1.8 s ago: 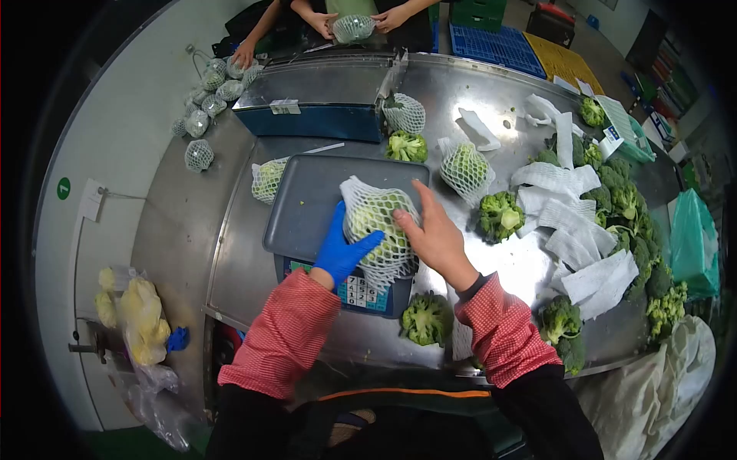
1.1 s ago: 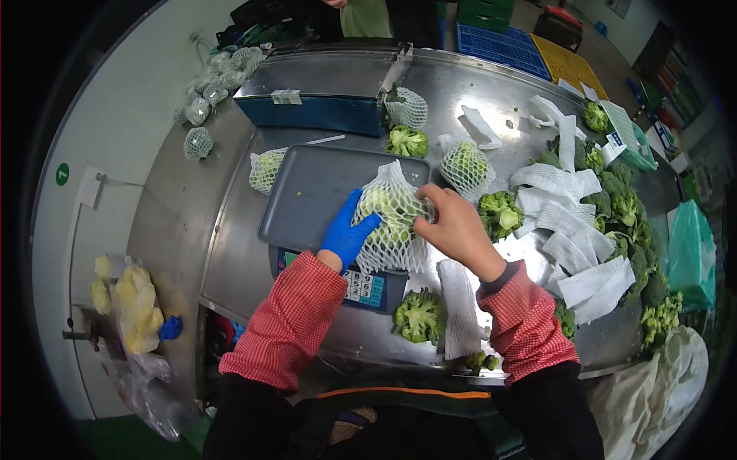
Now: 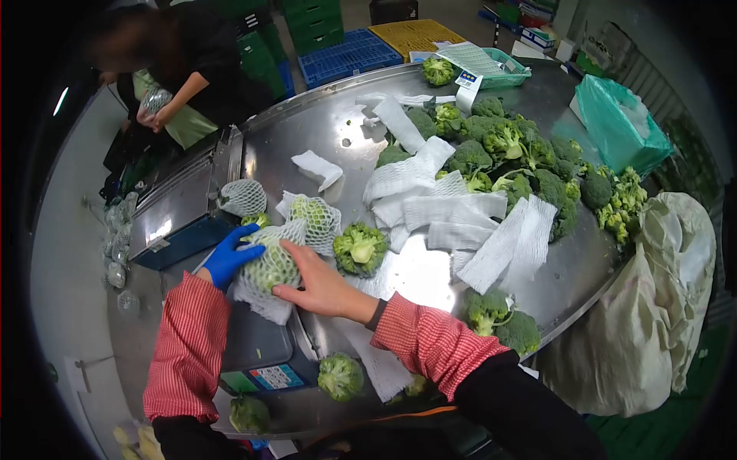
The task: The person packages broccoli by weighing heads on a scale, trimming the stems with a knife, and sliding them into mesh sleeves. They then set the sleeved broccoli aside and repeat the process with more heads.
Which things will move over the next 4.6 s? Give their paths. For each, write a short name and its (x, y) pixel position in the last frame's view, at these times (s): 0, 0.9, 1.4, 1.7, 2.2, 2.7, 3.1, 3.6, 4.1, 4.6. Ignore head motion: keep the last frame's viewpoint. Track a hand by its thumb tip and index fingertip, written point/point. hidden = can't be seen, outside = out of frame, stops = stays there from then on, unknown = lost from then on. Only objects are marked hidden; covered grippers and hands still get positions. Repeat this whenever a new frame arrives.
broccoli head: (269, 262) (308, 213) (304, 220) stops
white foam mesh sleeve: (269, 271) (311, 219) (313, 226) stops
broccoli head: (360, 248) (360, 248) (401, 313) (390, 324) (358, 331) stops
bunch of white foam sleeves: (428, 201) (408, 197) (426, 293) stops
broccoli head: hidden hidden (440, 176) (428, 172) (278, 250) (244, 314) stops
white foam mesh sleeve: hidden hidden (422, 224) (422, 224) (384, 248) (349, 269) (324, 283) (336, 408) (306, 420) (294, 400)
left hand: (260, 249)/(257, 230) (333, 185)/(319, 163) (405, 285)/(394, 266) (398, 300)/(394, 287) (367, 363)/(364, 350) (345, 391)/(347, 383) (328, 356)/(313, 334) (300, 365)/(317, 355) (282, 368)/(295, 360) (269, 372)/(287, 362)
right hand: (280, 290)/(287, 240) (408, 186)/(415, 157) (437, 228)/(442, 224) (423, 182)/(430, 165) (284, 261)/(286, 232) (323, 261)/(313, 254) (345, 284)/(337, 276) (305, 360)/(310, 349) (294, 378)/(300, 376) (279, 398)/(279, 395)

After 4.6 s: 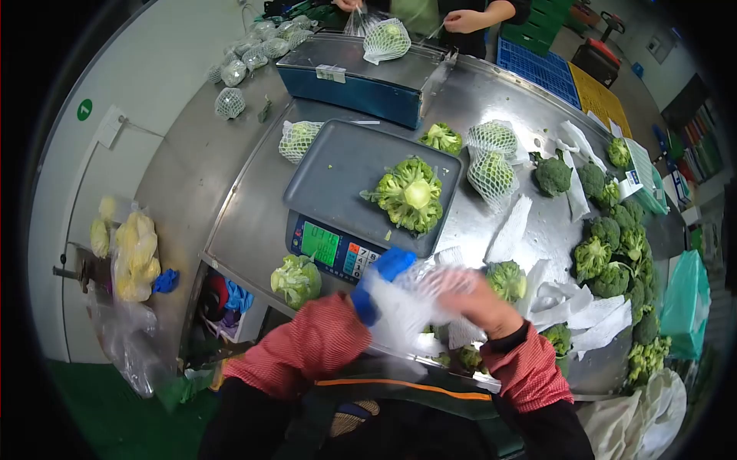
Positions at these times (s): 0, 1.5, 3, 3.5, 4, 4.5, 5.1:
broccoli head: (410, 194) (456, 297) (504, 192) stops
white foam mesh sleeve: (412, 301) (459, 294) (504, 196) stops
broccoli head: hidden hidden (429, 199) (407, 200) (407, 200) (407, 200) (417, 199)
white foam mesh sleeve: (508, 230) (508, 230) (508, 230) (471, 272) (441, 323) (372, 323) (423, 199)
left hand: (404, 260)/(427, 264) (461, 300)/(463, 235) (474, 318)/(475, 316) (462, 269)/(453, 248) (447, 261)/(459, 271) (393, 264)/(426, 264) (392, 151)/(391, 172)
right hand: (441, 292)/(430, 289) (496, 275)/(472, 274) (437, 204)/(447, 171) (480, 245)/(486, 231) (479, 266)/(488, 263) (419, 318)/(414, 312) (471, 189)/(447, 194)

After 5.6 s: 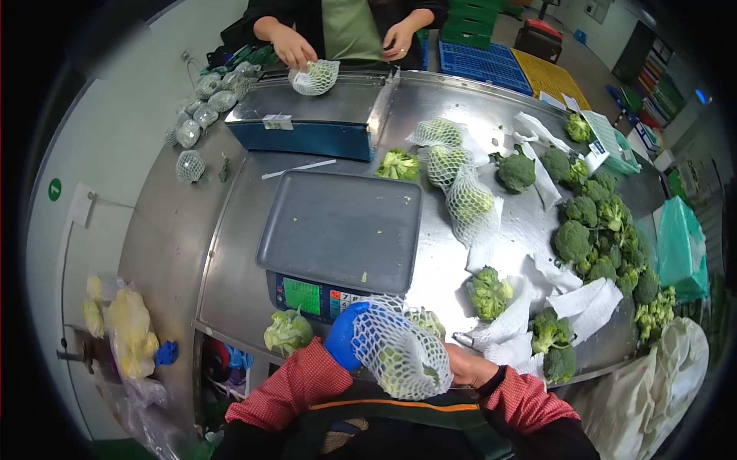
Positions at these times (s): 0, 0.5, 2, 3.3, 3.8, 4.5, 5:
broccoli head: (403, 362) (435, 248) (406, 132) stops
white foam mesh sleeve: (400, 348) (445, 248) (406, 132) stops
broccoli head: (572, 240) (572, 240) (481, 253) (351, 219) (351, 219) (351, 219) (365, 299)
white foam mesh sleeve: hidden hidden (527, 326) (431, 332) (401, 366) (342, 236) (370, 283)
left hand: (369, 310)/(390, 305) (456, 269)/(441, 217) (496, 267)/(480, 229) (469, 298)/(488, 313) (413, 309)/(419, 313) (304, 221)/(304, 225) (322, 251)/(358, 256)
right hand: (424, 336)/(402, 341) (469, 255)/(442, 257) (538, 262)/(517, 266) (487, 326)/(481, 301) (448, 308)/(453, 308) (398, 209)/(392, 212) (423, 245)/(400, 256)

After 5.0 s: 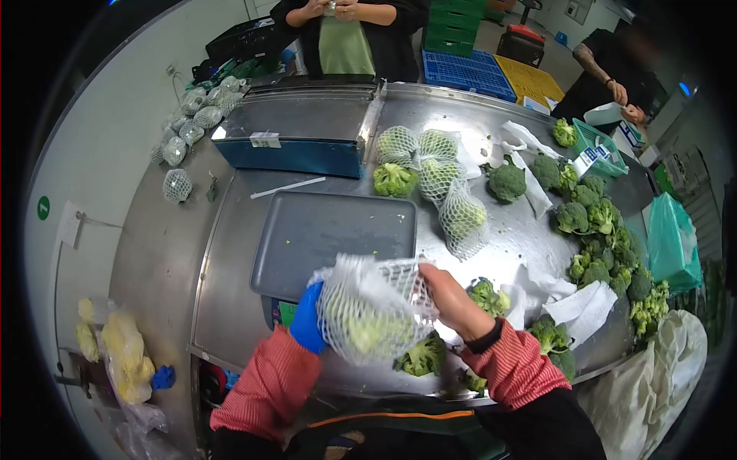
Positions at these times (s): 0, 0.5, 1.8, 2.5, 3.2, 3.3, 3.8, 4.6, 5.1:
broccoli head: (366, 322) (439, 325) (428, 141) (459, 144) (293, 112) stops
white foam mesh sleeve: (372, 308) (445, 328) (429, 145) (455, 146) (291, 116) stops
broccoli head: (572, 217) (572, 217) (572, 217) (571, 219) (514, 278) (493, 285) (360, 262) (354, 273) (354, 273)
white foam mesh sleeve: hidden hidden hidden (504, 344) (504, 344) (504, 344) (495, 347) (412, 375) (361, 379)
left hand: (319, 276)/(356, 279) (400, 310)/(389, 290) (439, 143)/(417, 117) (476, 183)/(469, 153) (508, 298)/(483, 255) (497, 302)/(473, 262) (356, 261)/(332, 253) (412, 320)/(430, 318) (364, 315)/(375, 314)
right hand: (422, 265)/(400, 278) (456, 322)/(433, 326) (533, 297)/(527, 298) (576, 220)/(577, 208) (537, 283)/(523, 275) (518, 291)/(506, 282) (488, 336)/(489, 324) (443, 317)/(447, 313) (407, 379)/(392, 368)

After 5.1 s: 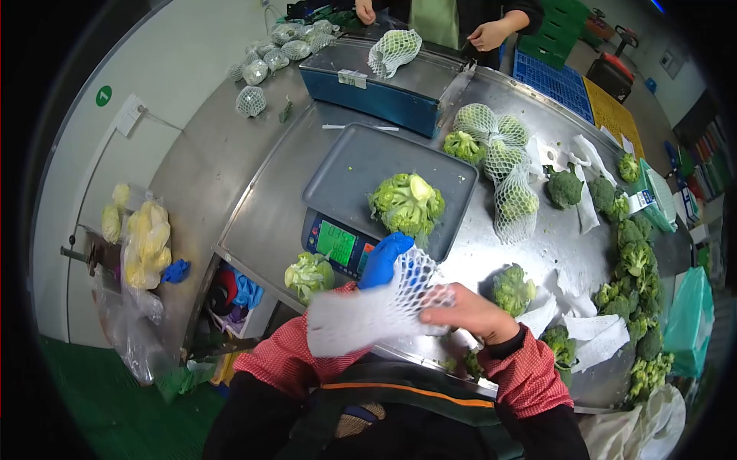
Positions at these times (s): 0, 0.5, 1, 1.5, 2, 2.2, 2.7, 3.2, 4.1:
broccoli head: (407, 205) (406, 206) (422, 329) (486, 268) (500, 155) (501, 117) (515, 128) (509, 127) (509, 127)
white foam mesh sleeve: (378, 308) (414, 198) (420, 323) (480, 271) (497, 173) (495, 129) (509, 130) (503, 135) (503, 135)
broccoli head: (634, 258) (634, 258) (634, 258) (634, 258) (634, 258) (634, 258) (635, 257) (556, 245) (429, 202)
white foam mesh sleeve: hidden hidden hidden hidden hidden (577, 296) (577, 296) (572, 290) (561, 277)
left hand: (403, 246)/(414, 248) (382, 164)/(379, 180) (397, 274)/(419, 278) (437, 305)/(433, 293) (514, 152)/(504, 137) (518, 120)/(503, 99) (528, 140)/(522, 109) (505, 300)/(508, 297) (498, 308)/(502, 296)
right hand: (425, 315)/(412, 304) (457, 186)/(445, 203) (479, 286)/(452, 289) (506, 281)/(485, 273) (550, 230)/(521, 238) (556, 264)/(547, 266) (634, 270)/(649, 257) (587, 250)/(588, 241) (568, 284)/(570, 280)

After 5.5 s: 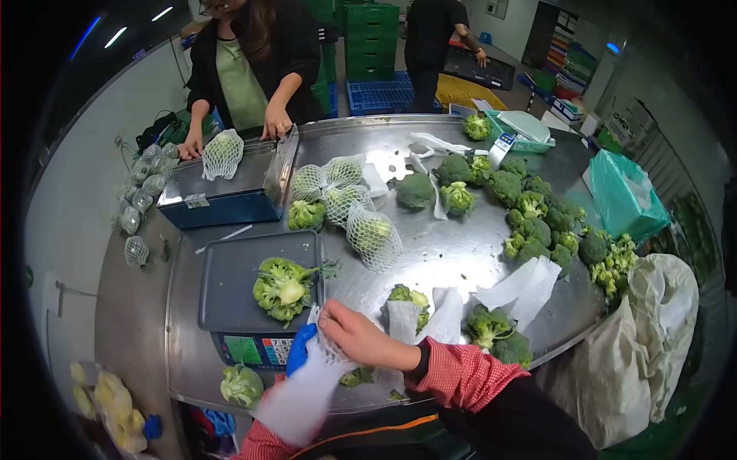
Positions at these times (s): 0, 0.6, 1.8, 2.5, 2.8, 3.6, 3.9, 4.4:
broccoli head: (283, 287) (283, 287) (364, 283) (341, 231) (357, 236) stops
white foam mesh sleeve: (305, 385) (297, 291) (372, 282) (343, 233) (357, 238) stops
broccoli head: (516, 245) (516, 245) (516, 245) (522, 242) (519, 247) (284, 273) (277, 273) (277, 273)
white foam mesh sleeve: hidden hidden hidden (398, 343) (398, 343) (398, 343) (393, 351) (375, 355)
left hand: (308, 326)/(329, 316) (255, 293)/(246, 287) (361, 293)/(345, 266) (340, 218)/(320, 223) (358, 247)/(330, 235) (274, 271)/(261, 261) (288, 293)/(256, 273) (357, 324)/(356, 318)
right hand: (318, 327)/(325, 327) (329, 268)/(331, 271) (400, 279)/(378, 295) (524, 253)/(540, 234) (533, 242)/(540, 231) (435, 311)/(434, 297) (401, 317)/(408, 301) (360, 304)/(363, 298)

